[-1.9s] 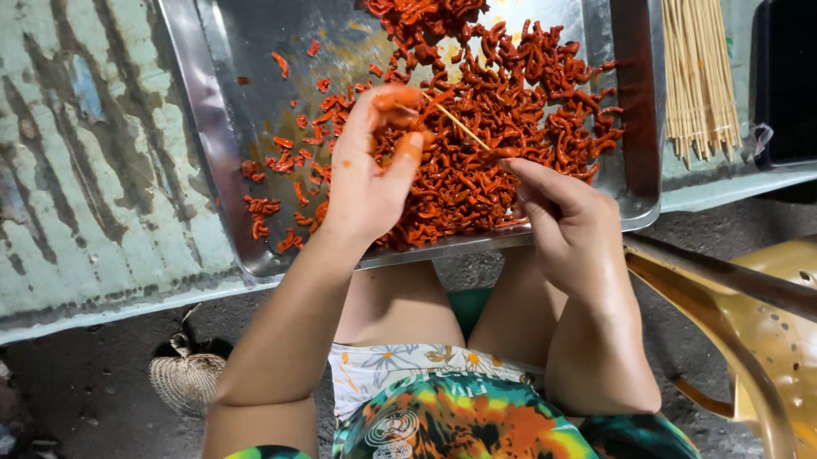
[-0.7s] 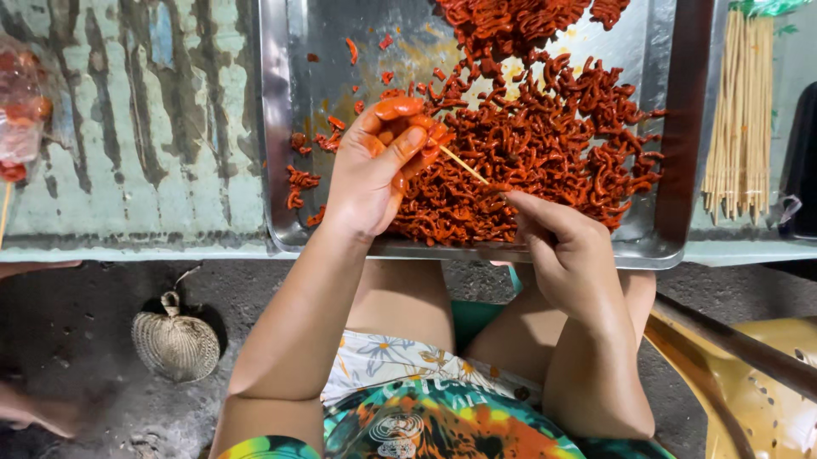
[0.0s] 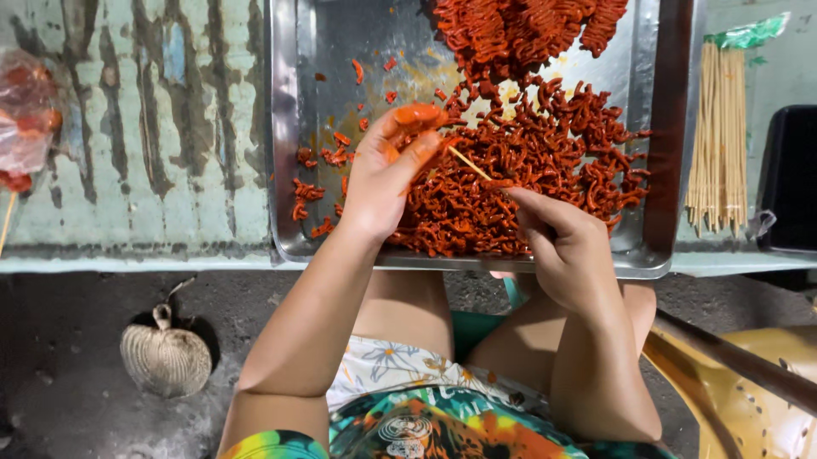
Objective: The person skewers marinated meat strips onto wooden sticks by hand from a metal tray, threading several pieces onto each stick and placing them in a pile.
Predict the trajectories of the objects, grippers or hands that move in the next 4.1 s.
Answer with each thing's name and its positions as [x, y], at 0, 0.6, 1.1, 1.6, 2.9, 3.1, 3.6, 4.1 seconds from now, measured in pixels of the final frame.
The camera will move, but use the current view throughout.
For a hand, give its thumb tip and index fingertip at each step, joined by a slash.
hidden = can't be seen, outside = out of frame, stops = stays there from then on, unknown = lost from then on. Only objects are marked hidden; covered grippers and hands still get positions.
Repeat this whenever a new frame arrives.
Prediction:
wooden skewer with threaded meat: [483, 173] [498, 183] [498, 206] [500, 207] [491, 165] [517, 152] [513, 159] [474, 180]
red marinated meat strip: [437, 144] [463, 148] [453, 171] [460, 174] [494, 166] hidden hidden hidden
left hand: [431, 142]/[430, 119] [456, 152]/[461, 142] [443, 174]/[442, 160] [451, 180]/[450, 168] [488, 169]/[493, 161] [467, 180]/[471, 165] [420, 152]/[421, 143] [400, 149]/[415, 142]
right hand: [531, 228]/[516, 192] [530, 228]/[520, 196] [630, 219]/[598, 216] [601, 190]/[598, 173] [515, 201]/[518, 188] [536, 192]/[537, 180] [539, 199]/[536, 184] [512, 220]/[506, 196]

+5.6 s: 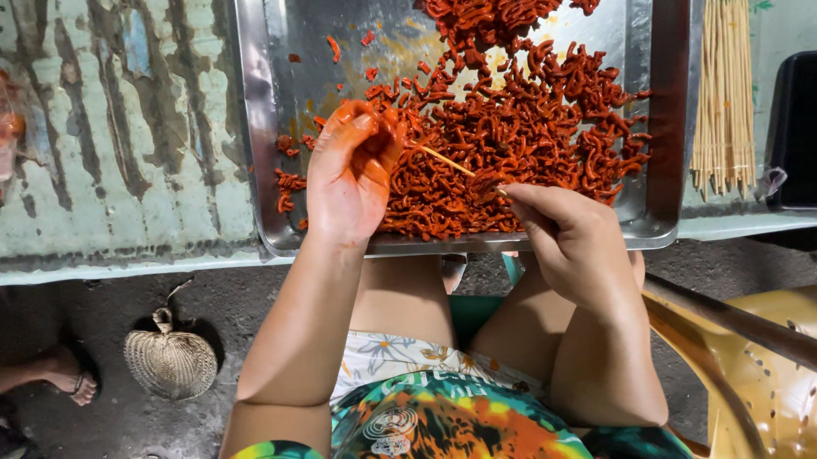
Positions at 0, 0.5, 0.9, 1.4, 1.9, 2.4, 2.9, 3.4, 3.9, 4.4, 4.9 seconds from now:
wooden skewer with threaded meat: [475, 176] [477, 177] [474, 180] [475, 182] [476, 178] [478, 169] [489, 154] [524, 136] [585, 123] [569, 112] [547, 111]
red marinated meat strip: [393, 130] [408, 137] [411, 142] [424, 152] [476, 177] [486, 168] [488, 154] hidden hidden hidden hidden
left hand: [362, 124]/[362, 116] [388, 144]/[383, 110] [395, 148]/[389, 110] [423, 166]/[422, 130] [468, 181]/[462, 127] [471, 172]/[473, 157] [421, 161]/[423, 130] [456, 213]/[442, 151] [487, 99]/[484, 62] [396, 185]/[404, 167] [394, 158]/[393, 142]
right hand: [521, 213]/[509, 188] [521, 214]/[511, 190] [520, 215]/[507, 190] [517, 215]/[505, 192] [522, 215]/[508, 187] [512, 200]/[509, 184] [519, 192]/[518, 176] [545, 180]/[545, 159] [585, 167]/[591, 147] [572, 169]/[577, 148] [566, 168]/[561, 144]

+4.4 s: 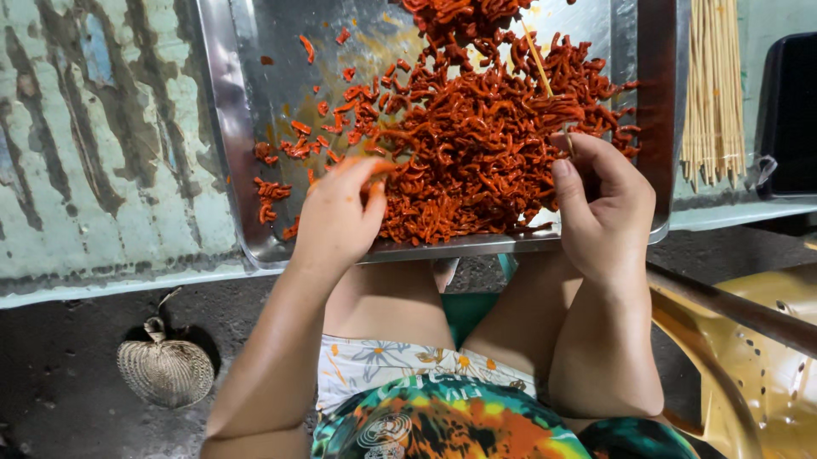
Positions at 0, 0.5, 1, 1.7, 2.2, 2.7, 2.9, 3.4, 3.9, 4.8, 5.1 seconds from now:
wooden skewer with threaded meat: [554, 105] [532, 104] [525, 113] [479, 150] [465, 173] [461, 177] [461, 180] [462, 181] [466, 173] [464, 161] [462, 170]
red marinated meat strip: hidden hidden [384, 131] [388, 141] [387, 142] [387, 142] [387, 143] [396, 150] [409, 148] [412, 136] [404, 144]
left hand: [380, 186]/[388, 166] [379, 157]/[377, 140] [383, 138]/[375, 128] [374, 149]/[379, 131] [361, 140]/[354, 115] [377, 143]/[365, 114] [379, 144]/[367, 115] [390, 148]/[378, 124] [386, 148]/[385, 132] [352, 129]/[354, 116] [365, 125]/[356, 95]
right hand: [560, 163]/[564, 142] [553, 162]/[547, 138] [545, 167]/[542, 143] [518, 193]/[514, 166] [514, 213]/[501, 182] [509, 213]/[497, 187] [511, 215]/[497, 187] [512, 212]/[499, 188] [516, 209]/[501, 181] [518, 200]/[508, 178] [513, 207]/[501, 182]

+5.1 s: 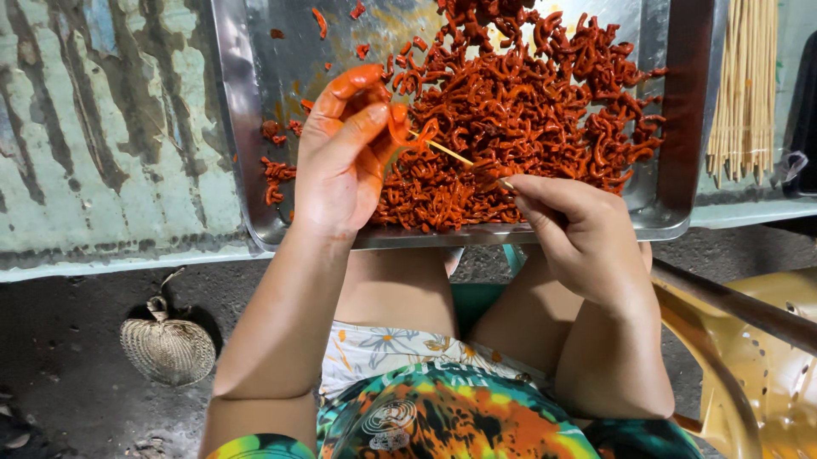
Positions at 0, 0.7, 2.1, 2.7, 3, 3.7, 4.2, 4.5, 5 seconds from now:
wooden skewer with threaded meat: [475, 164] [476, 164] [480, 157] [483, 139] [495, 139] [500, 132] [581, 90] stops
red marinated meat strip: [416, 135] [420, 136] [481, 154] [479, 136] [493, 133] hidden hidden hidden hidden
left hand: [375, 114]/[367, 81] [402, 131]/[394, 106] [482, 164]/[476, 118] [480, 165]/[459, 93] [446, 140]/[456, 99] [453, 145]/[447, 98] [508, 122]/[504, 55] [452, 162]/[469, 119] [420, 128]/[495, 79]
right hand: [527, 205]/[516, 178] [528, 203]/[517, 179] [520, 195]/[512, 171] [529, 178]/[526, 163] [531, 189]/[510, 194] [532, 185]/[519, 163] [591, 155]/[590, 132] stops

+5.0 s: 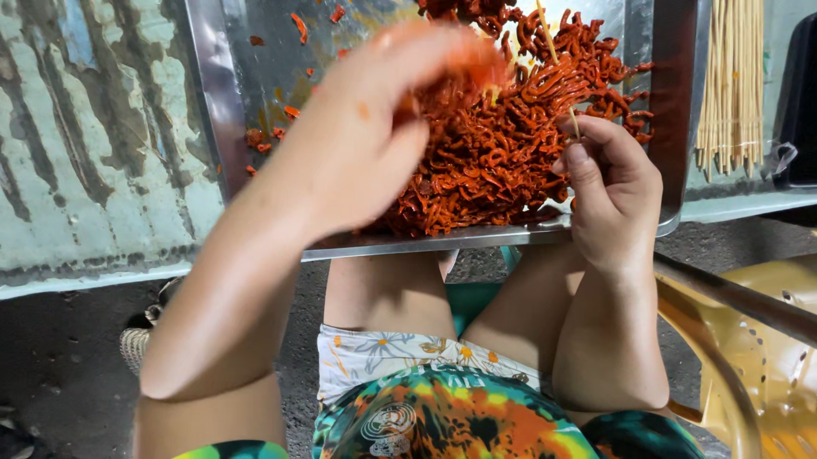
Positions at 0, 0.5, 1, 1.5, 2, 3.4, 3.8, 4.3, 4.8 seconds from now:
wooden skewer with threaded meat: [562, 84] [537, 97] [519, 111] [461, 153] [463, 155] [486, 126] [489, 127] [485, 128] [468, 144]
red marinated meat strip: hidden hidden [415, 148] [401, 128] [399, 109] [479, 121] [482, 122] hidden hidden
red marinated meat strip: hidden hidden hidden hidden hidden [460, 176] [460, 174] [410, 120] [399, 111]
left hand: [398, 129]/[468, 76] [389, 170]/[385, 161] [411, 158]/[404, 148] [379, 135]/[382, 116] [381, 134]/[381, 113] [449, 201]/[460, 183] [451, 195]/[459, 178] [402, 129]/[402, 112] [382, 119]/[380, 102]
right hand: [573, 147]/[571, 124] [558, 154]/[554, 132] [545, 160]/[540, 139] [519, 198]/[502, 168] [523, 197]/[502, 167] [532, 170]/[525, 149] [537, 170]/[530, 149] [541, 178]/[526, 150] [534, 191]/[511, 159]

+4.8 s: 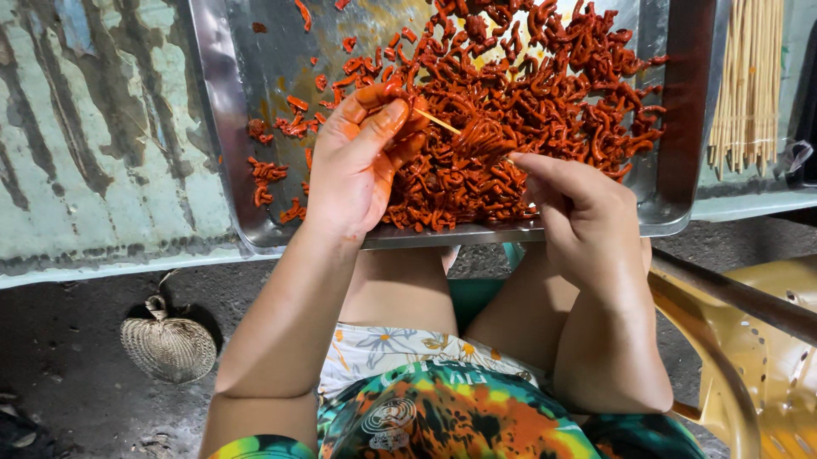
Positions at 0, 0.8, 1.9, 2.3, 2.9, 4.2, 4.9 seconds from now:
wooden skewer with threaded meat: [479, 140] [482, 137] [481, 140] [494, 133] [476, 140] [459, 149] [474, 138]
red marinated meat strip: [408, 105] [410, 101] [462, 128] [483, 125] [464, 133] hidden hidden
red marinated meat strip: hidden hidden hidden hidden [368, 135] [399, 125] [393, 116]
left hand: [391, 112]/[389, 94] [386, 106]/[393, 93] [444, 131]/[445, 113] [380, 156]/[390, 136] [356, 140]/[353, 122] [384, 124]/[375, 93] [345, 119]/[344, 104]
right hand: [545, 189]/[523, 157] [538, 184]/[523, 154] [540, 188]/[522, 158] [544, 177]/[535, 150] [541, 192]/[519, 157] [518, 194]/[503, 168] [545, 189]/[522, 156]

